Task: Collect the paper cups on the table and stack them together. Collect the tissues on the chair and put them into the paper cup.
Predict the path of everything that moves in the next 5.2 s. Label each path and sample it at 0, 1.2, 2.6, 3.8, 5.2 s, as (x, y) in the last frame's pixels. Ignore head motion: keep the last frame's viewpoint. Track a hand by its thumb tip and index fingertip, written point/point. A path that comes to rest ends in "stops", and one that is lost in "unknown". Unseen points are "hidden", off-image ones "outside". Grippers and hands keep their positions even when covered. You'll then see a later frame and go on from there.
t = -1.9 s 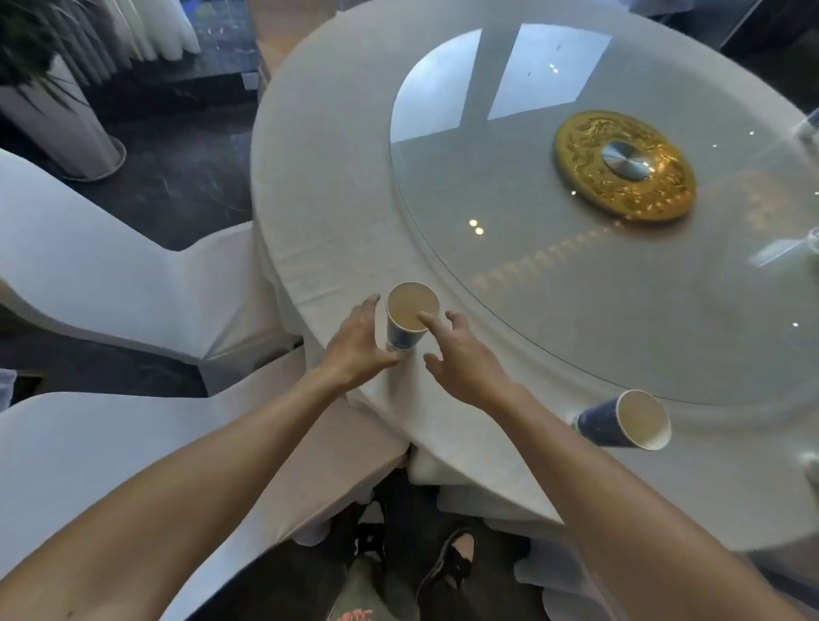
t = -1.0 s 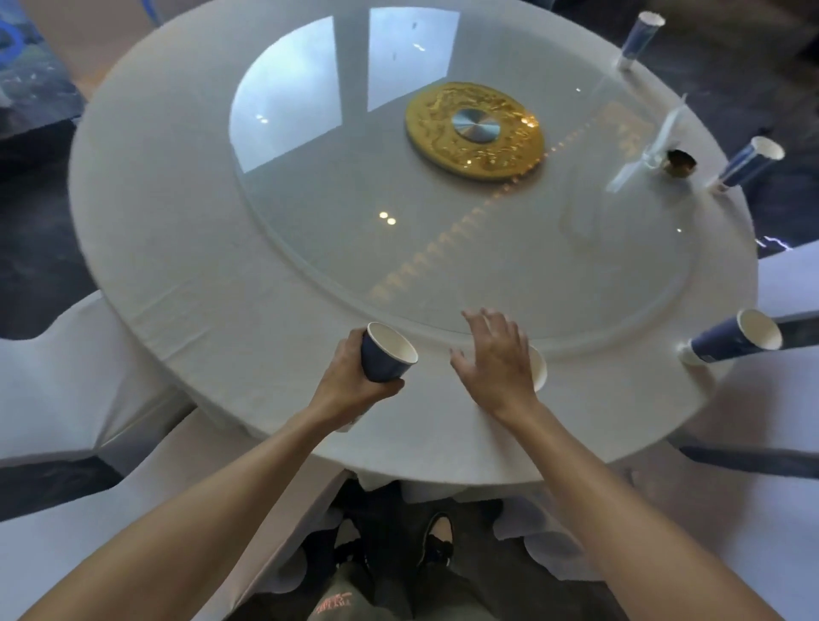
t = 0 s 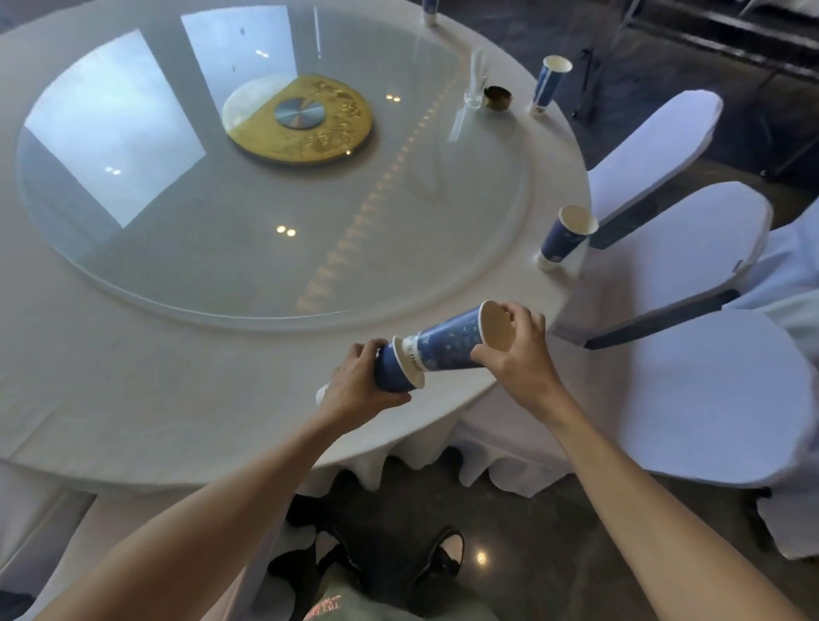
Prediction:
blue paper cup: (389, 368) (555, 291) (642, 351) (570, 410) (763, 282)
blue paper cup: (458, 339) (541, 305) (591, 362) (548, 418) (676, 290)
blue paper cup: (566, 236) (566, 236) (627, 331) (557, 404) (710, 272)
left hand: (414, 398)/(394, 342) (576, 309)/(551, 281) (667, 363)/(622, 342) (588, 410)/(552, 397) (783, 282)/(733, 266)
right hand: (479, 351)/(500, 312) (573, 259)/(585, 251) (662, 324)/(636, 301) (578, 389)/(569, 387) (800, 270)/(809, 274)

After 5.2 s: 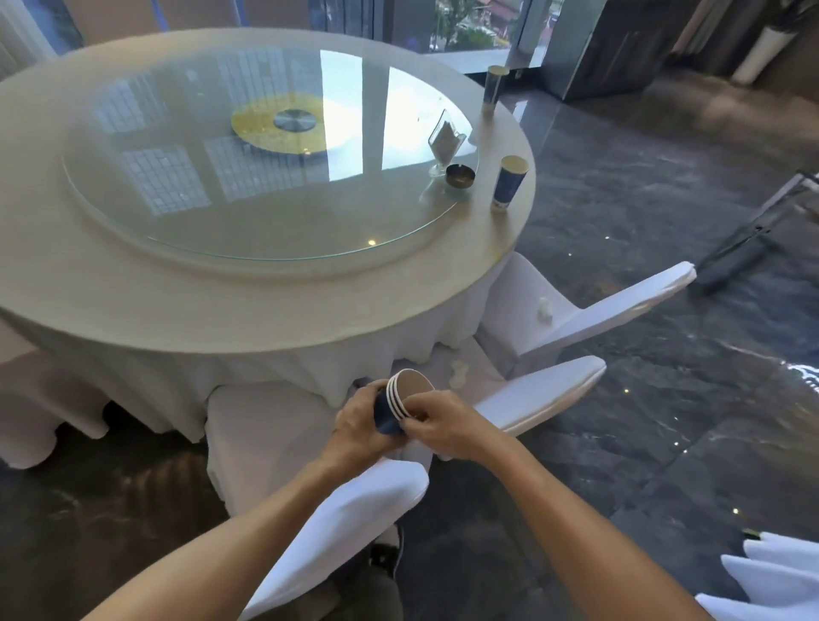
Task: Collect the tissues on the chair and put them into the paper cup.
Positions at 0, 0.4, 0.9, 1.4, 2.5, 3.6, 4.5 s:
blue paper cup: (386, 411) (406, 361) (419, 359) (437, 368) (475, 336) (620, 290) (534, 225)
blue paper cup: (397, 401) (411, 353) (424, 352) (438, 360) (477, 330) (619, 281) (534, 218)
blue paper cup: (409, 392) (417, 344) (429, 340) (442, 348) (484, 319) (632, 268) (538, 206)
crumpled white tissue: (458, 374) (458, 374) (458, 374) (458, 374) (488, 297) hidden (533, 213)
left hand: (418, 433)/(395, 384) (428, 374)/(402, 344) (440, 370)/(415, 350) (457, 371)/(427, 357) (499, 340)/(465, 322) (646, 296)/(610, 277) (552, 228)/(524, 221)
right hand: (412, 417)/(421, 430) (460, 331)/(459, 316) (470, 345)/(469, 313) (464, 364)/(456, 335) (487, 299)/(485, 301) (652, 266)/(667, 280) (550, 177)/(547, 150)

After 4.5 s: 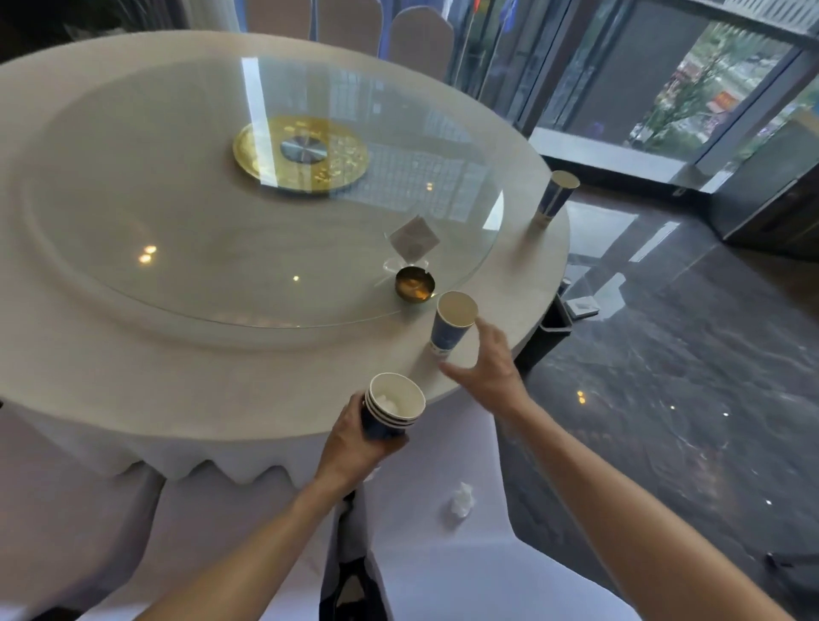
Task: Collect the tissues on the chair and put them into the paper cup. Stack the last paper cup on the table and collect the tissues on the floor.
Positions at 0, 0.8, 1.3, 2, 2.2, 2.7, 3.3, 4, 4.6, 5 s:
blue paper cup: (383, 420) (364, 414) (440, 359) (515, 418) (507, 422) (444, 457) (429, 481) (482, 457) (633, 478) (764, 515)
blue paper cup: (390, 408) (369, 401) (436, 336) (518, 411) (509, 414) (447, 450) (431, 476) (485, 451) (638, 470) (769, 507)
blue paper cup: (395, 398) (373, 390) (435, 320) (521, 400) (513, 404) (451, 442) (436, 470) (490, 443) (645, 458) (777, 495)
blue paper cup: (450, 323) (447, 332) (471, 414) (498, 450) (484, 449) (431, 470) (418, 498) (467, 469) (597, 483) (712, 512)
crumpled white tissue: (388, 403) (365, 397) (436, 328) (518, 407) (506, 409) (443, 445) hidden hidden hidden hidden
crumpled white tissue: (462, 501) (462, 501) (462, 501) (462, 501) (462, 501) (462, 501) (459, 499) (510, 416) (616, 413) (685, 411)
left hand: (403, 441)/(378, 404) (391, 428)/(356, 396) (468, 360)/(424, 324) (523, 446)/(502, 390) (516, 457)/(499, 405) (455, 481)/(437, 440) (441, 502)/(421, 466) (500, 488)/(480, 439) (670, 520)/(632, 458) (798, 563)/(759, 491)
right hand: (440, 364)/(473, 320) (437, 335)/(465, 304) (462, 423)/(481, 380) (504, 443)/(532, 387) (508, 448)/(516, 400) (481, 468)/(493, 430) (465, 521)/(456, 509) (504, 413)/(499, 411) (676, 479)/(678, 517) outside

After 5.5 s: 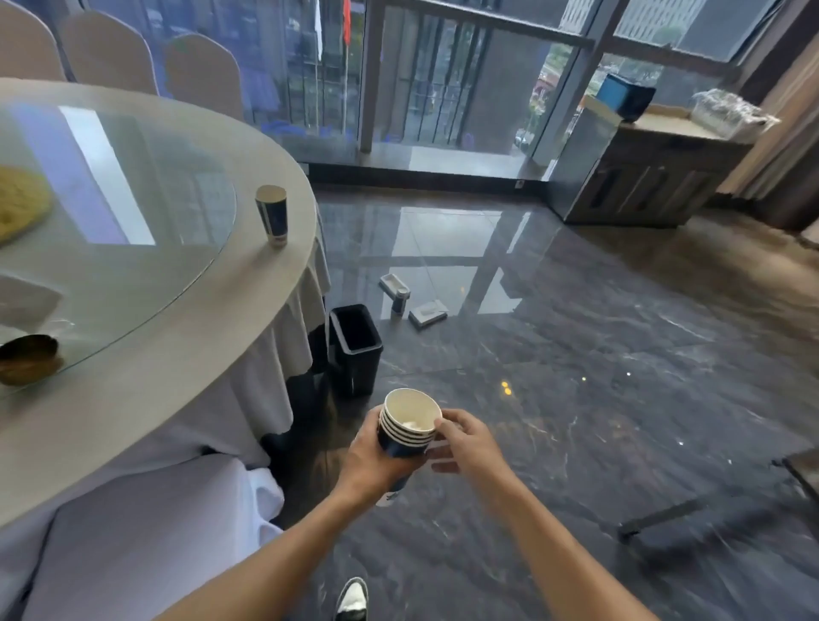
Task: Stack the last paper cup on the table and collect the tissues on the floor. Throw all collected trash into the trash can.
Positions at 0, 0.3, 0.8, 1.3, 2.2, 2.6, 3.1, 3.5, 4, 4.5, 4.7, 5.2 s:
blue paper cup: (406, 433) (419, 377) (424, 294) (378, 249) (282, 209) (257, 180) (315, 165) (347, 192) (368, 231) (357, 305) (356, 326) (354, 310)
blue paper cup: (408, 424) (421, 371) (424, 292) (378, 248) (267, 200) (239, 172) (300, 153) (345, 189) (368, 230) (357, 305) (356, 326) (354, 310)
blue paper cup: (411, 411) (424, 362) (424, 289) (377, 246) (259, 194) (232, 167) (294, 147) (342, 184) (367, 228) (357, 305) (356, 326) (354, 310)
blue paper cup: (401, 448) (416, 386) (429, 300) (382, 252) (294, 202) (272, 172) (325, 159) (350, 188) (369, 230) hidden hidden hidden
blue paper cup: (273, 214) (273, 214) (273, 214) (273, 214) (273, 214) (285, 214) (337, 204) (357, 211) (369, 251) hidden hidden hidden
crumpled white tissue: (411, 425) (425, 365) (436, 282) (387, 233) (275, 179) (300, 175) (329, 171) (348, 168) (370, 217) (357, 300) (357, 322) hidden
left hand: (427, 460)/(401, 412) (440, 397)/(414, 357) (440, 306)/(411, 285) (402, 252)/(369, 240) (292, 186)/(259, 193) (268, 152)/(231, 167) (322, 140)/(291, 149) (341, 174)/(332, 178) (364, 228)/(364, 231) (353, 304)/(352, 307) (356, 325)/(354, 328) (356, 318)/(351, 320)
right hand: (436, 420)/(430, 419) (443, 367)/(436, 369) (448, 291)/(438, 286) (399, 239)/(386, 237) (273, 210)/(259, 173) (290, 211)/(278, 187) (330, 194)/(324, 170) (343, 197)/(347, 169) (369, 232)/(367, 217) (367, 299)/(358, 301) (365, 319)/(358, 324) (373, 309)/(369, 312)

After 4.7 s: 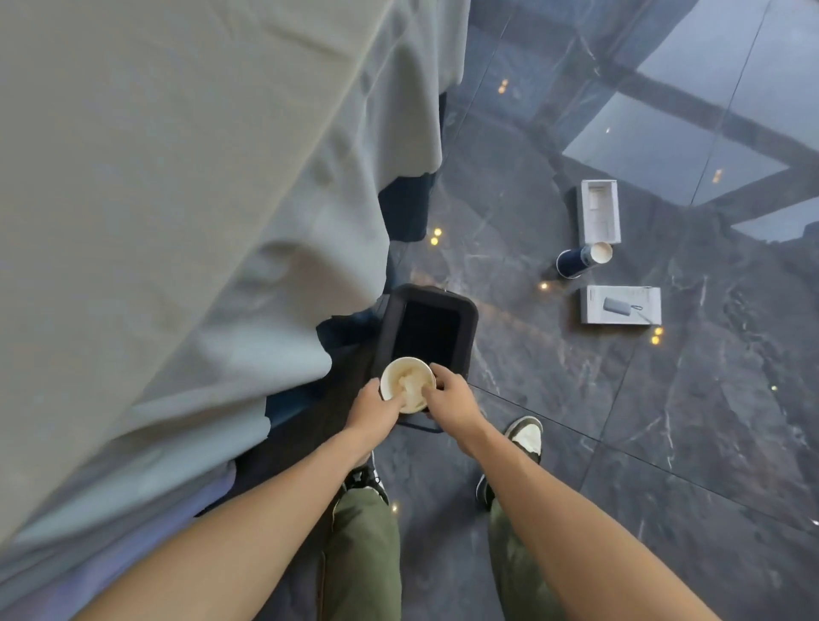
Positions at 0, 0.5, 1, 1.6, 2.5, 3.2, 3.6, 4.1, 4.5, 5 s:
blue paper cup: (408, 385) (424, 336) stops
blue paper cup: (408, 385) (424, 336) stops
blue paper cup: (408, 385) (424, 336) stops
blue paper cup: (582, 259) (582, 259) (582, 259) (582, 259) (582, 259) (582, 259) (582, 259) (582, 259) (582, 259) (545, 262)
white product box: (621, 305) (621, 305) (621, 305) (621, 305) (621, 305) (626, 311) (678, 206) (636, 179) (622, 179) (625, 195)
white box tray: (599, 211) (599, 211) (599, 211) (599, 211) (599, 211) (605, 211) (636, 187) (615, 162) (598, 162) (603, 175)
left hand: (402, 397)/(398, 392) (410, 383)/(407, 362) (662, 360)/(610, 292) outside (665, 211)/(626, 203) (591, 225)/(573, 222) (633, 192)/(606, 199) (633, 187)/(600, 183) (619, 189)/(585, 185) (620, 204)/(590, 195)
right hand: (429, 392)/(418, 378) (461, 384)/(449, 383) (734, 384)/(706, 340) outside (668, 283)/(685, 248) (620, 306)/(629, 294) (684, 209)/(673, 219) (645, 228)/(637, 228) (594, 264)/(603, 242) (559, 276)/(561, 253)

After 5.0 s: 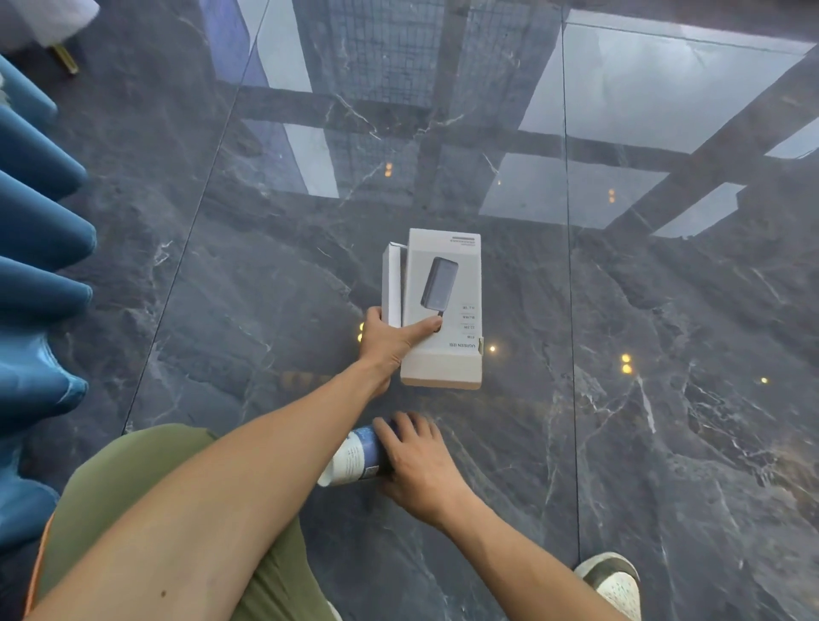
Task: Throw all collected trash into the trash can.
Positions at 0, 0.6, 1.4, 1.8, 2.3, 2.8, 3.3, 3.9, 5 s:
blue paper cup: (357, 456) outside hidden hidden hidden hidden hidden hidden hidden
white product box: (443, 306) (397, 294) hidden hidden hidden hidden hidden hidden hidden
white box tray: (393, 284) (190, 232) hidden hidden hidden hidden hidden hidden hidden
left hand: (440, 323)/(396, 315) (377, 402)/(216, 330) unknown
right hand: (387, 480)/(381, 428) outside/(616, 585) unknown

